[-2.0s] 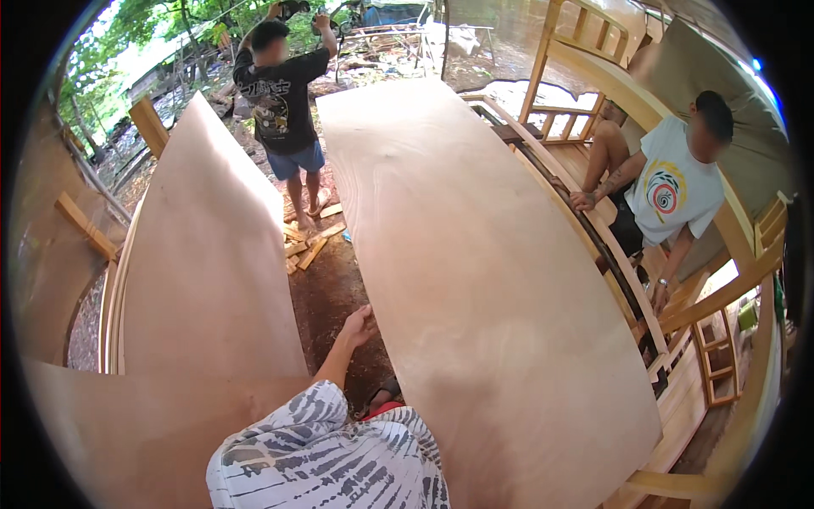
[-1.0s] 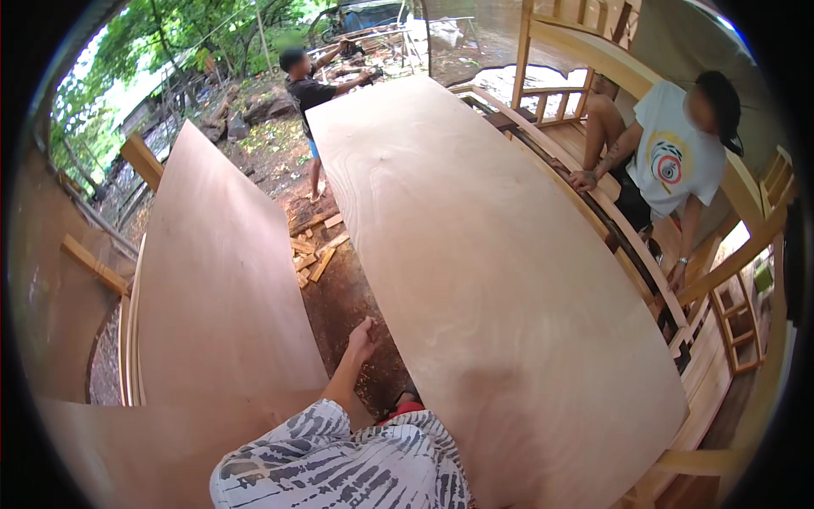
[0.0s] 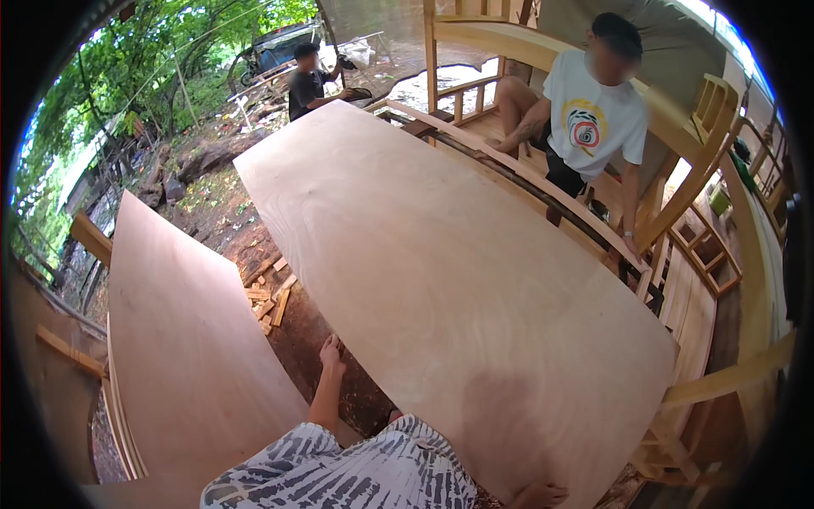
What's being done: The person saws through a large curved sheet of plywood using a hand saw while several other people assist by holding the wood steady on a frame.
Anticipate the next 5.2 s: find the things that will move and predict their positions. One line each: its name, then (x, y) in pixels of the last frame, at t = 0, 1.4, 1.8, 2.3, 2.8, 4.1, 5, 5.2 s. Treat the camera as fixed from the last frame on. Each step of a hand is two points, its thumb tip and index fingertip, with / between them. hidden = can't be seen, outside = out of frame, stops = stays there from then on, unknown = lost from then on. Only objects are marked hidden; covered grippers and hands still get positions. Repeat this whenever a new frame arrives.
large plywood sheet: (439, 282) (463, 289) (481, 296) (512, 325) (475, 298) (499, 315) (438, 286) (430, 284)
left hand: (331, 333)/(337, 331) (324, 320)/(334, 321) (319, 318)/(325, 320) (312, 305)/(321, 305) (302, 321)/(313, 319) (307, 301)/(316, 299) (302, 316)/(308, 313) (312, 313)/(321, 312)

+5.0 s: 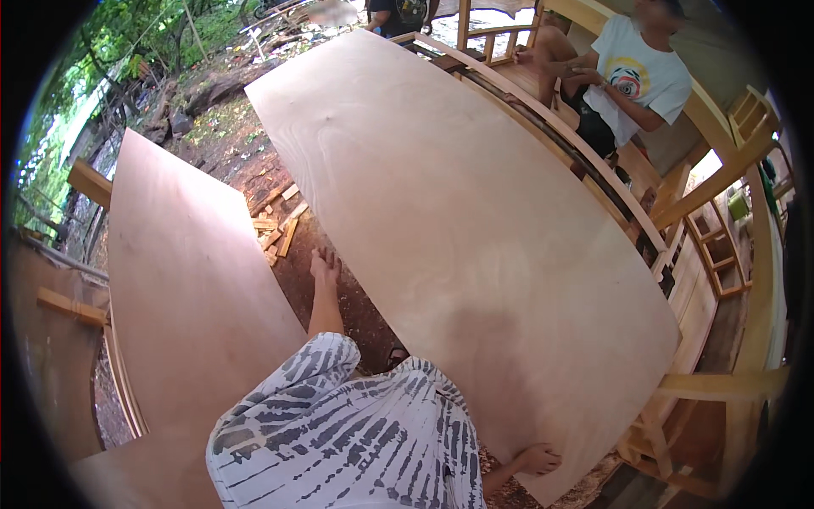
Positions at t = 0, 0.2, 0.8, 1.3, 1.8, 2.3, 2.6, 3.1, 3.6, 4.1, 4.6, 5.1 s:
large plywood sheet: (460, 227) (451, 224) (449, 220) (446, 222) (486, 235) (527, 285) (526, 276) (526, 271) (564, 310) stops
left hand: (309, 249)/(315, 246) (320, 247)/(329, 246) (339, 257)/(345, 260) (335, 263)/(343, 263) (332, 260)/(341, 259) (308, 259)/(321, 257) (333, 245)/(333, 247) (412, 262)/(398, 235) (412, 258)/(397, 233) (415, 251)/(399, 224) (408, 251)/(393, 228) (410, 256)/(395, 233)
right hand: (554, 447)/(562, 456) (553, 446)/(562, 455) (555, 443)/(564, 452) (551, 446)/(561, 455) (551, 448)/(557, 455) (544, 449)/(556, 457) (545, 442)/(558, 450) (541, 447)/(554, 456) (541, 442)/(553, 452) (544, 437)/(553, 447) (554, 398)/(543, 403) (539, 391)/(528, 400)

